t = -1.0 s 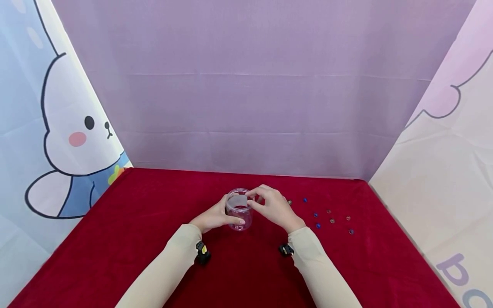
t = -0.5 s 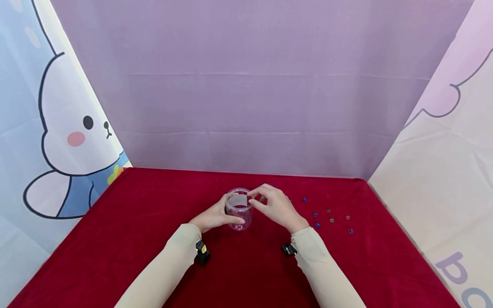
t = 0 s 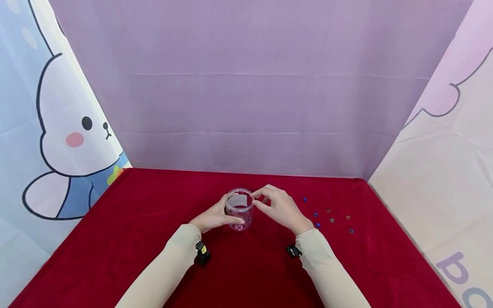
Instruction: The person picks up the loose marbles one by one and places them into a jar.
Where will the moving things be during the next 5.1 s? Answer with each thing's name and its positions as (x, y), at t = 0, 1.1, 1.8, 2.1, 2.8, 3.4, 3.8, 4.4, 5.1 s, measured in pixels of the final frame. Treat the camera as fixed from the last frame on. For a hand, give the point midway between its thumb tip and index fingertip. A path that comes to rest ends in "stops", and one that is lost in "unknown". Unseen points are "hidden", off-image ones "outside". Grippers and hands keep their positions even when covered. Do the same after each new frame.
right hand: (251, 202) (276, 204) (297, 207) (304, 210) (314, 215) (317, 221) (317, 225) stops

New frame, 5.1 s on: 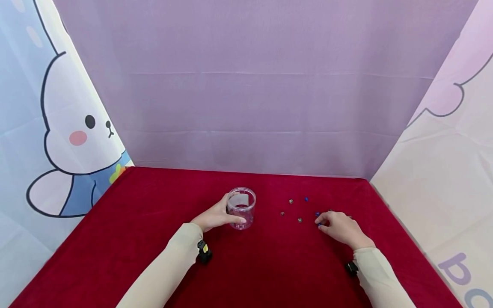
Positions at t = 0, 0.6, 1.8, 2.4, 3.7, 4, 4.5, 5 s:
blue glass marble: (319, 224) (317, 221) (305, 210) (292, 204) (265, 194) (259, 195) (253, 195) (251, 195)
right hand: (317, 228) (315, 223) (302, 213) (289, 207) (261, 197) (256, 197) (249, 197) (249, 197)

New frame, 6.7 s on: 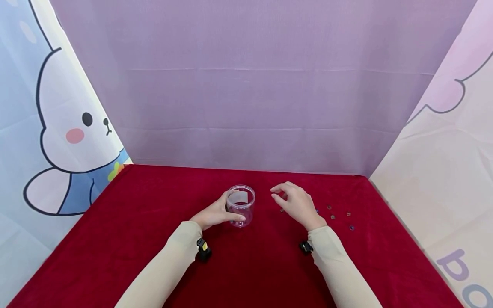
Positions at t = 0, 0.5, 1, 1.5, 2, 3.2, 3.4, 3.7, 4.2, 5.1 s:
small grey-green glass marble: (281, 210) (281, 210) (281, 210) (281, 210) (281, 210) (281, 209) (281, 208) (280, 206) (276, 201) (268, 193)
right hand: (271, 195) (275, 201) (277, 205) (278, 211) (278, 213) (279, 210) (279, 209) (278, 207) (274, 202) (265, 195)

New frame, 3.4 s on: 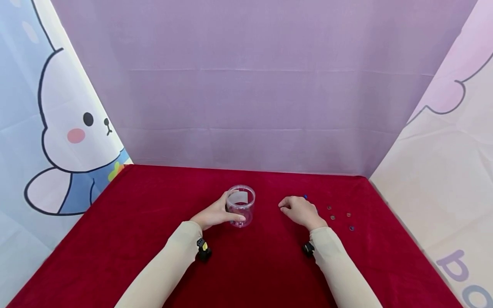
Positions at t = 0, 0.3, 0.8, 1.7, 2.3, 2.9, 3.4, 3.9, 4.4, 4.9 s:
small grey-green glass marble: (281, 208) (280, 206) (277, 201) (268, 193) (261, 192) (254, 191) (252, 193) hidden hidden hidden
right hand: (279, 209) (278, 207) (274, 203) (265, 195) (258, 193) (251, 193) (248, 195) (249, 194) (253, 194) (265, 196)

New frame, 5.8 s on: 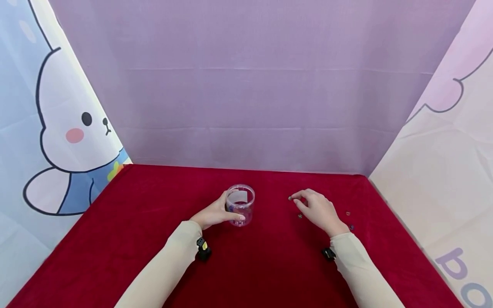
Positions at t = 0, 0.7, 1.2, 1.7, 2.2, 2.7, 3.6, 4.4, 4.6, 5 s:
green glass marble: (300, 216) (300, 216) (300, 216) (299, 216) (299, 216) (299, 216) (293, 213) (282, 202) (278, 202) (270, 199)
right hand: (292, 201) (299, 213) (298, 219) (297, 220) (297, 220) (296, 219) (290, 214) (279, 205) (275, 204) (267, 201)

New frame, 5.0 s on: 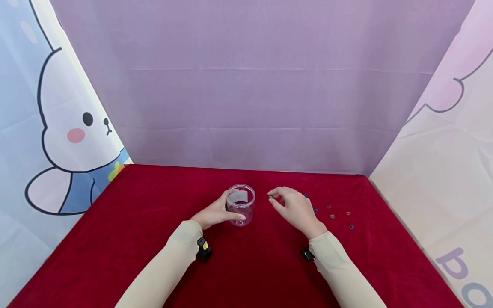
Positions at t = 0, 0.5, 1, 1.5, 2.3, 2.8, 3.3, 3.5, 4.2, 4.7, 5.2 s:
green glass marble: (271, 197) (261, 194) (255, 193) (250, 194) hidden hidden hidden hidden hidden hidden hidden
right hand: (268, 199) (258, 197) (252, 196) (247, 196) (248, 196) (251, 196) (261, 197) (268, 198) (287, 204) (304, 209) (322, 211)

